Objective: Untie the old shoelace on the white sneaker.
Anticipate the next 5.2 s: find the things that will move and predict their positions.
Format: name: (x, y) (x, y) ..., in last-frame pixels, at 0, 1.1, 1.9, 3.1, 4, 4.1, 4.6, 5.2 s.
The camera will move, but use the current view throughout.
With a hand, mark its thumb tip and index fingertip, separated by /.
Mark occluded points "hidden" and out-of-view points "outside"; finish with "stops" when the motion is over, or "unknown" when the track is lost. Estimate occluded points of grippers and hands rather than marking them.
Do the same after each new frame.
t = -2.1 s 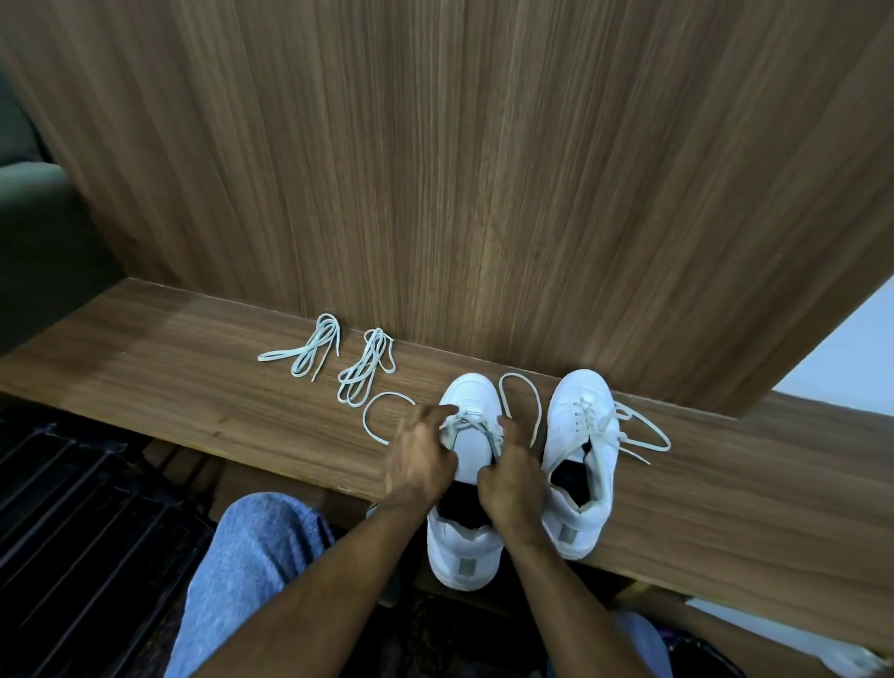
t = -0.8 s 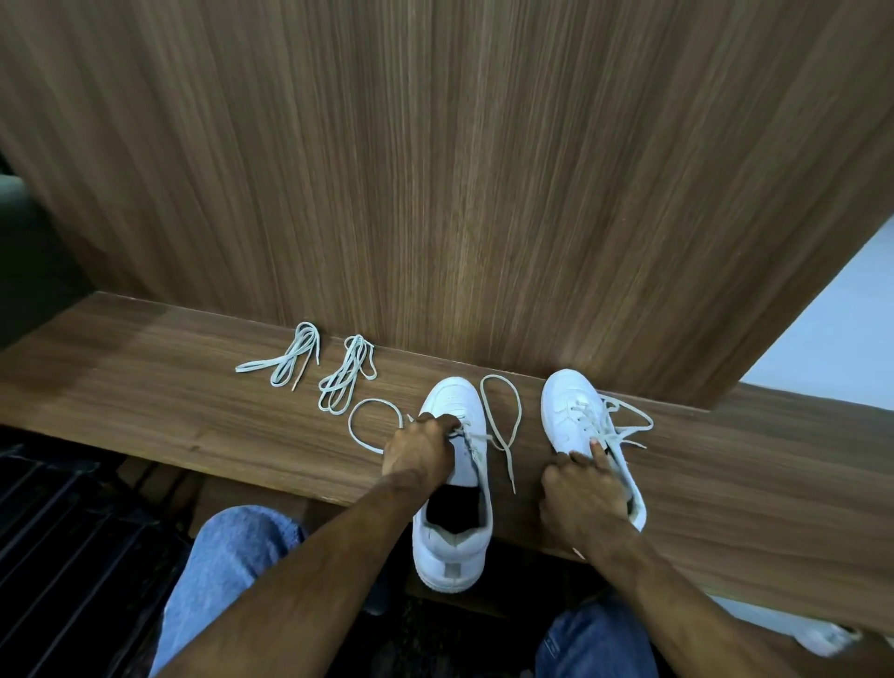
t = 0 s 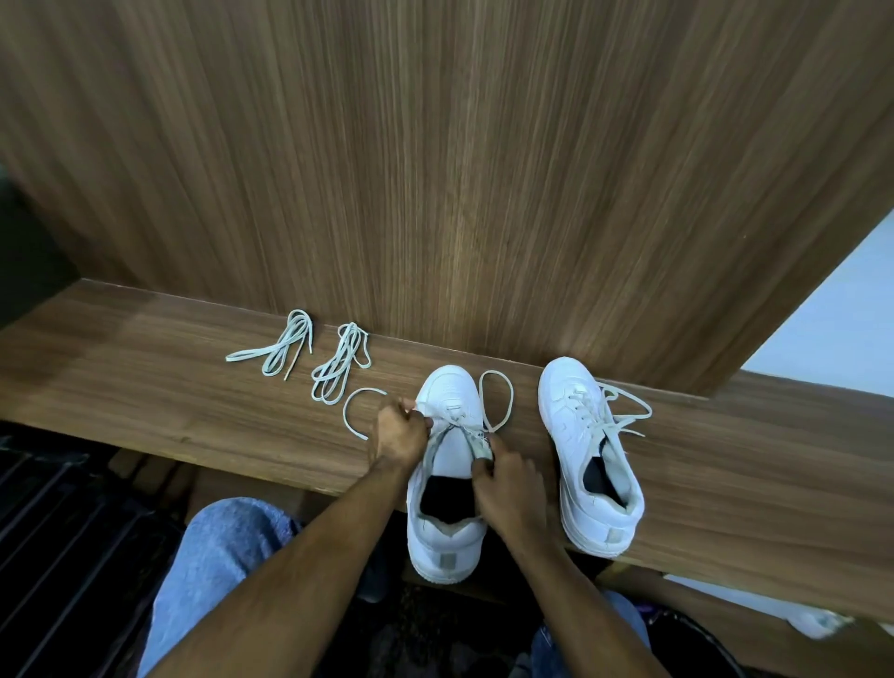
old white shoelace: (453, 424) (454, 416) (440, 414) (434, 402) (410, 406) stops
left hand: (420, 412)/(420, 415) (433, 406)/(429, 383) (427, 374)/(399, 346) (449, 413)/(447, 401) (429, 430)/(412, 440) (430, 427)/(420, 441) stops
right hand: (483, 457)/(482, 432) (491, 437)/(489, 446) (493, 437)/(492, 451) (491, 439)/(492, 447) (485, 442)/(479, 435) (482, 441)/(469, 407) (474, 394)/(468, 404) (442, 421)/(441, 418)

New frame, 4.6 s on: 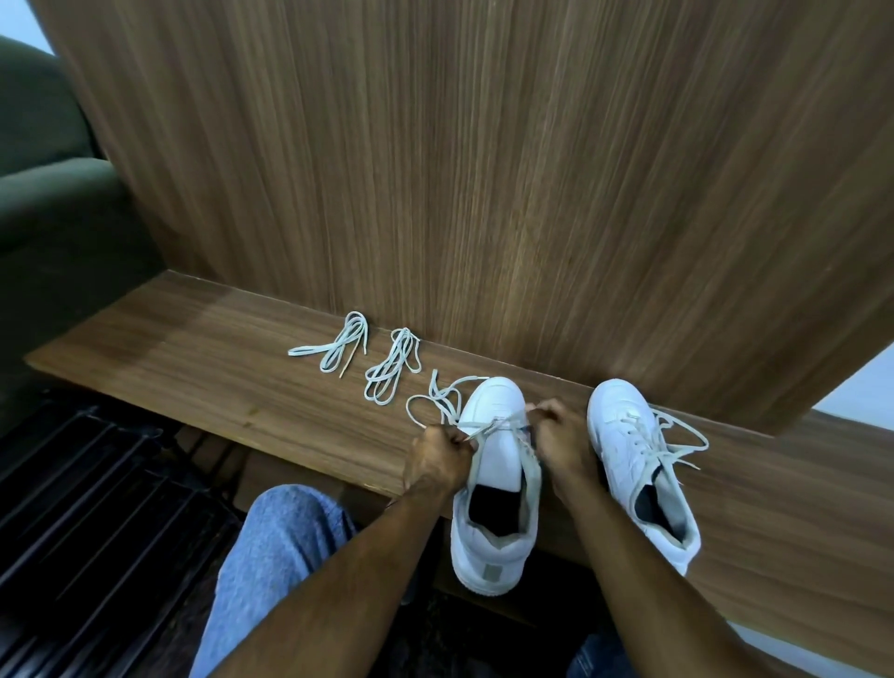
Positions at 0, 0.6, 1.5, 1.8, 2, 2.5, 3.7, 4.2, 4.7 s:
old white shoelace: (468, 418) (463, 420) (472, 417) (493, 419) (482, 422) (504, 420) (515, 424) (529, 431) (530, 424)
right hand: (526, 408)/(519, 417) (491, 431)/(489, 428) (511, 401)/(498, 405) (550, 378)/(550, 350) (493, 443)/(493, 414) (558, 375)/(552, 379) (531, 376)/(525, 386) (530, 401)/(526, 413) (522, 398)/(517, 404)

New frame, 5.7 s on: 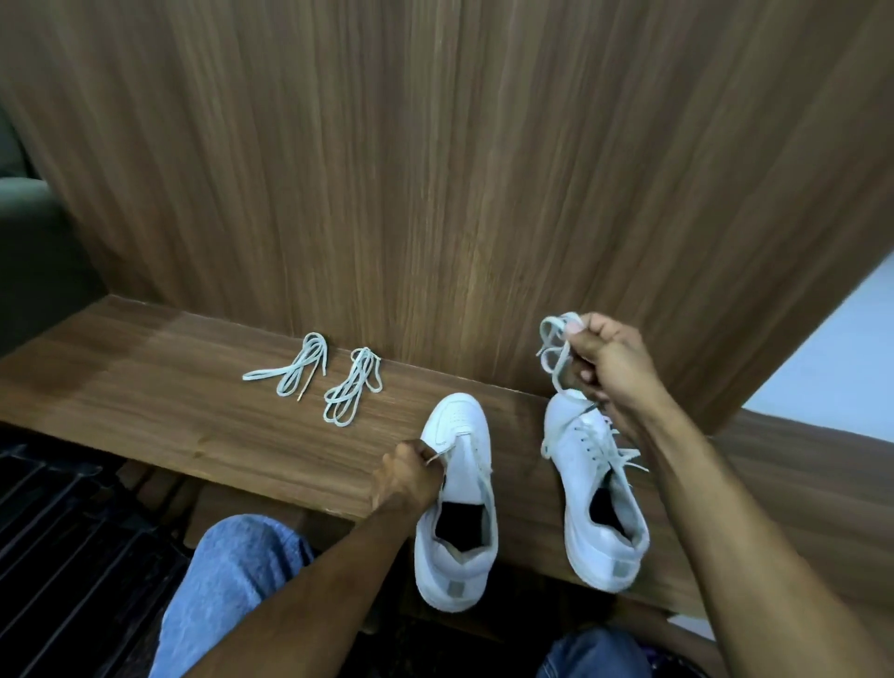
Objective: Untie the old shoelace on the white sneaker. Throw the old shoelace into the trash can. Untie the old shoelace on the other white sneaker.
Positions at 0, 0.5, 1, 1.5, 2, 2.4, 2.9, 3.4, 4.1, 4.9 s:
white sneaker: (457, 500) (456, 489) (456, 489) (456, 489) (456, 489) (458, 507) (417, 461) (430, 463) stops
white sneaker: (596, 489) (596, 489) (596, 489) (596, 489) (596, 489) (584, 484) (534, 487) (512, 492) stops
old white shoelace: (559, 350) (723, 448) outside outside outside hidden hidden hidden hidden hidden
old white shoelace: (603, 447) (603, 447) (603, 447) (603, 447) (603, 447) (603, 447) (603, 447) (540, 447) (535, 446) (520, 440)
left hand: (444, 455)/(435, 452) (780, 528)/(794, 544) outside outside (684, 506)/(699, 504) (487, 584)/(491, 541) (426, 507)/(435, 486) (518, 477)/(511, 454) (513, 438)/(516, 434) (508, 455)/(491, 427)
right hand: (564, 327)/(572, 342) (795, 423)/(826, 448) outside outside (708, 564)/(695, 565) (572, 526)/(569, 490) (517, 534)/(499, 516) (542, 502)/(540, 487) (535, 484)/(537, 485) (536, 485)/(538, 481)

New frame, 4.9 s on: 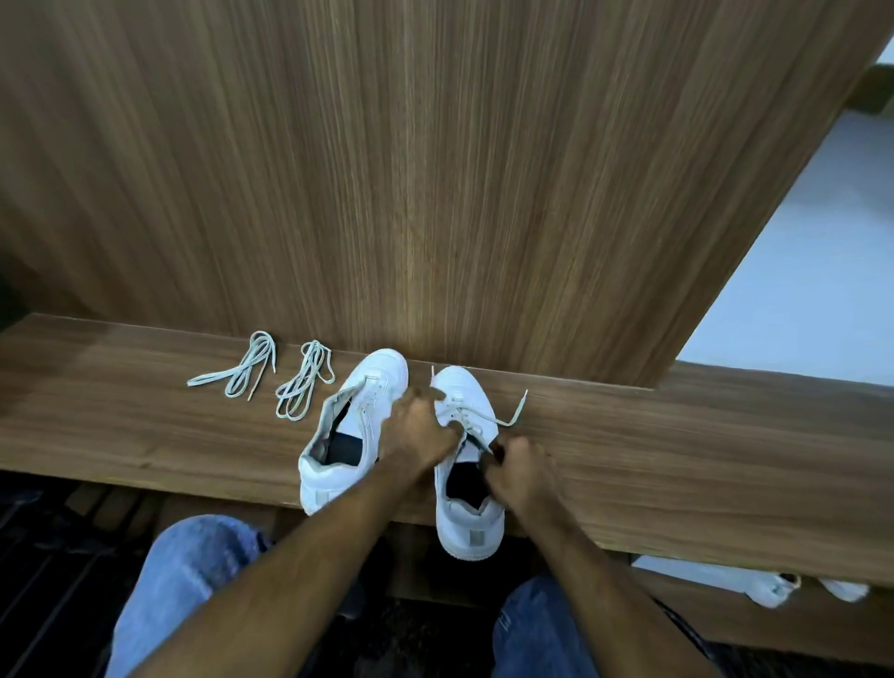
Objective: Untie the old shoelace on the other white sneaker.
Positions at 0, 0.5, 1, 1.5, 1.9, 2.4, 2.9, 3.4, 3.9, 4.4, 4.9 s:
old white shoelace: (472, 411) (461, 422) (495, 408) (458, 418) (463, 422) (457, 424) (462, 427) (468, 428) (442, 404) (451, 424) (453, 420)
left hand: (458, 426)/(442, 402) (455, 438)/(445, 440) (462, 452)/(444, 463) (446, 447)/(432, 471) (446, 443)/(451, 412) (433, 417)/(441, 412) (469, 408)/(466, 407) (475, 434)/(476, 419) (397, 320)/(400, 318) (470, 417)/(463, 414) (457, 410)/(440, 406)
right hand: (488, 452)/(491, 448) (462, 431)/(463, 431) (533, 336)/(538, 344) (481, 439)/(485, 444) (495, 439)/(492, 449) (495, 445)/(491, 449) stops

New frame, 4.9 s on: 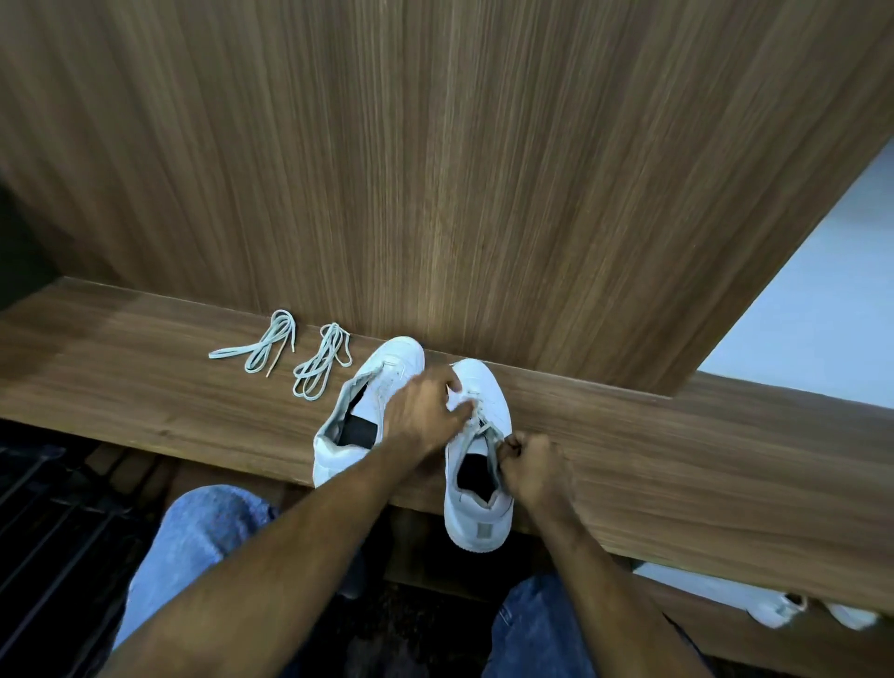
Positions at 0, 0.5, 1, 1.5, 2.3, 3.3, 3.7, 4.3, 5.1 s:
old white shoelace: (468, 412) (456, 411) (468, 418) (466, 414) (471, 411) (493, 414) (473, 420) (473, 418) (483, 429)
left hand: (474, 402)/(456, 397) (466, 435)/(453, 444) (468, 439)/(457, 445) (466, 438)/(454, 447) (467, 438)/(451, 444) (468, 438)/(451, 442) (464, 440)/(453, 444) (463, 438)/(453, 441) (468, 436)/(476, 415)
right hand: (504, 440)/(502, 447) (494, 435)/(488, 409) (514, 419)/(511, 424) (484, 424)/(475, 427) (504, 404)/(496, 405) (559, 381)/(552, 372) (479, 425)/(478, 420) (479, 440)/(491, 429) (499, 442)/(499, 451)

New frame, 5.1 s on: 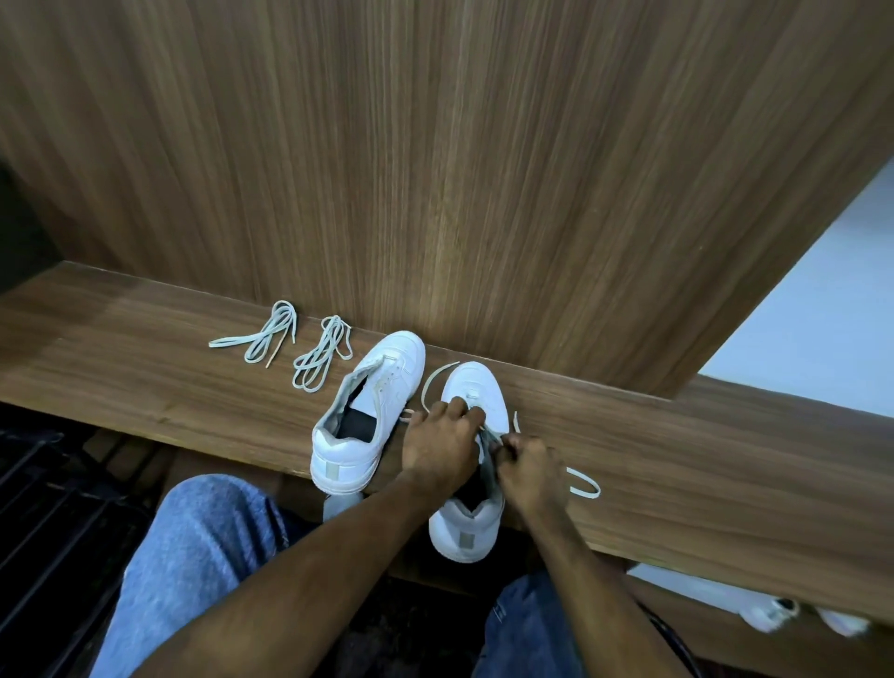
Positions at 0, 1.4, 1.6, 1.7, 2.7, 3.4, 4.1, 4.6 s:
old white shoelace: (482, 426) (469, 418) (468, 416) (463, 413) (455, 399) (452, 405) (455, 409) (460, 407)
left hand: (467, 433)/(475, 412) (475, 424)/(476, 407) (474, 405)/(476, 409) (457, 369)/(464, 375) (431, 300)/(433, 307) (451, 430)/(434, 449) stops
right hand: (498, 440)/(497, 449) (496, 444)/(493, 452) (500, 446)/(496, 452) (497, 445)/(495, 451) (494, 445)/(493, 457) (494, 444)/(495, 426) (492, 417)/(497, 406) (492, 408)/(482, 407)

